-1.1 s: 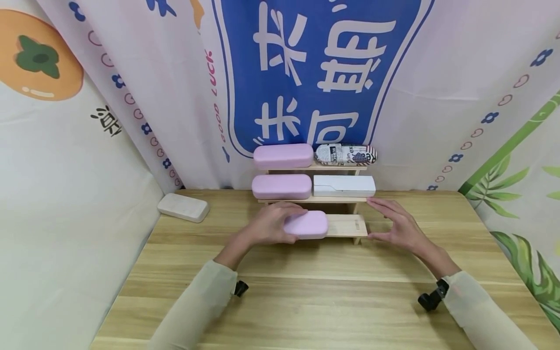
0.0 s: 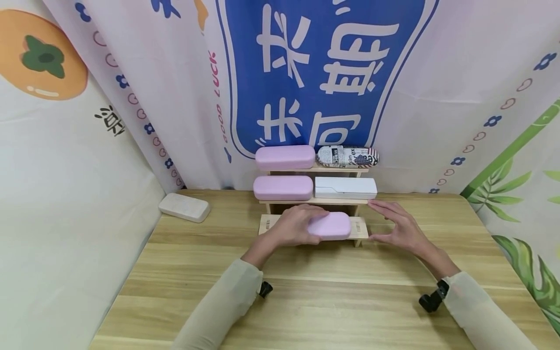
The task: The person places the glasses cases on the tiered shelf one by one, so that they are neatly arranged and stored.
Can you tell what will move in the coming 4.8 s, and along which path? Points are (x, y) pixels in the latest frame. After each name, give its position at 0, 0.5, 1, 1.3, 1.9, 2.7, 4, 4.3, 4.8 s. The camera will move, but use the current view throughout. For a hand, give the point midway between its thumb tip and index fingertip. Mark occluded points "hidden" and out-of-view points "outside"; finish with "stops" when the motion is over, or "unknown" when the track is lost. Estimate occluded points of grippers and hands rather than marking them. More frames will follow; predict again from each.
pink glasses case: (320, 226) (329, 225) (337, 225) (340, 225) (344, 223) stops
left hand: (316, 226) (326, 225) (334, 224) (337, 224) (340, 223) (343, 223) (304, 224) (284, 222) (262, 220)

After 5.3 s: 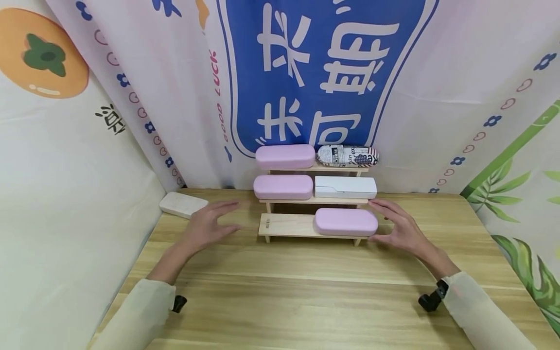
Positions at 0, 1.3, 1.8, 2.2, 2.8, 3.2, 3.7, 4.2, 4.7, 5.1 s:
left hand: (234, 217) (200, 219) (191, 216) (188, 214) (188, 210) (191, 208) (192, 208) (194, 209) (196, 211) (198, 214)

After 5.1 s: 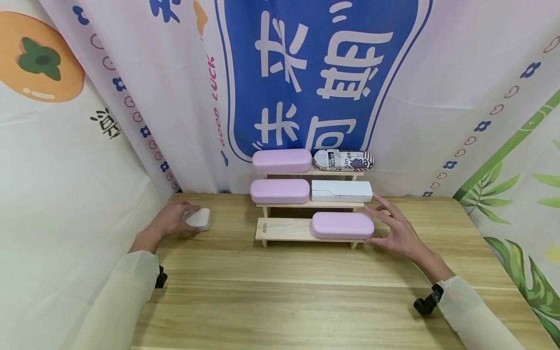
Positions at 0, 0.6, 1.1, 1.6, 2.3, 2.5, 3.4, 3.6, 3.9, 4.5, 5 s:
off-white rounded glasses case: (185, 219) (188, 223) (192, 223) (199, 222) (220, 225) (227, 226) (253, 228) (258, 225) (266, 225) (273, 225) (275, 225)
left hand: (193, 219) (195, 220) (199, 220) (207, 220) (225, 224) (232, 225) (261, 226) (265, 225) (273, 226) (283, 226) (284, 226)

